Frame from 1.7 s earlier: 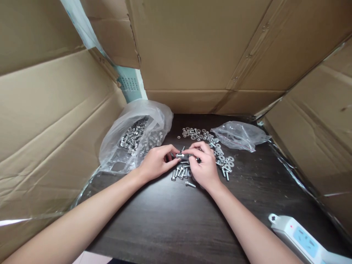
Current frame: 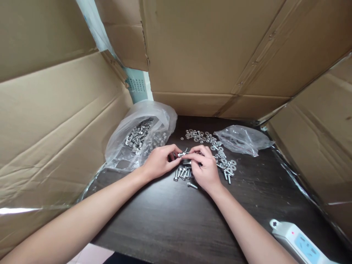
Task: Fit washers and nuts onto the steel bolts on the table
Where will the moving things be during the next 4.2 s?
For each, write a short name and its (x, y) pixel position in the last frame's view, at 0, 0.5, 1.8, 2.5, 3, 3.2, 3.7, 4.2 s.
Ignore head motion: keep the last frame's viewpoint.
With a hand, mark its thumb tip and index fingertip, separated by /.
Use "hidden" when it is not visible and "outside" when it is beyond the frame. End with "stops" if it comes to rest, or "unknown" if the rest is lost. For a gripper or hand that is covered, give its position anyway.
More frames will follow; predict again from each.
left hand: (180, 158)/(181, 155) (182, 160)/(182, 156) (185, 162)/(188, 155) (181, 159)/(185, 152) (180, 158)/(184, 152) (180, 159)/(184, 153) (180, 160)/(184, 154) (180, 161)/(182, 156)
right hand: (194, 156)/(181, 159) (194, 156)/(185, 157) (189, 153)/(187, 161) (189, 154)/(186, 157) (185, 157)/(185, 160) (186, 157)/(184, 156) (188, 154)/(185, 160) (187, 157)/(183, 154)

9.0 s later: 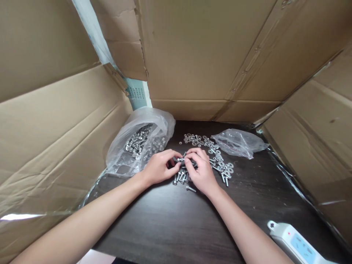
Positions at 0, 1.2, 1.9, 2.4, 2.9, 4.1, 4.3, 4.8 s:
left hand: (179, 164)/(182, 159) (180, 164)/(183, 159) (180, 164)/(183, 160) (173, 164)/(181, 160) (179, 168)/(181, 167) (176, 158)/(179, 159) (175, 157)/(179, 158) (176, 167)/(183, 163)
right hand: (187, 160)/(185, 160) (188, 158)/(186, 159) (188, 161)/(186, 158) (188, 164)/(184, 164) (190, 163)/(185, 162) (184, 163)/(182, 162) (177, 166)/(181, 165) (179, 165)/(183, 168)

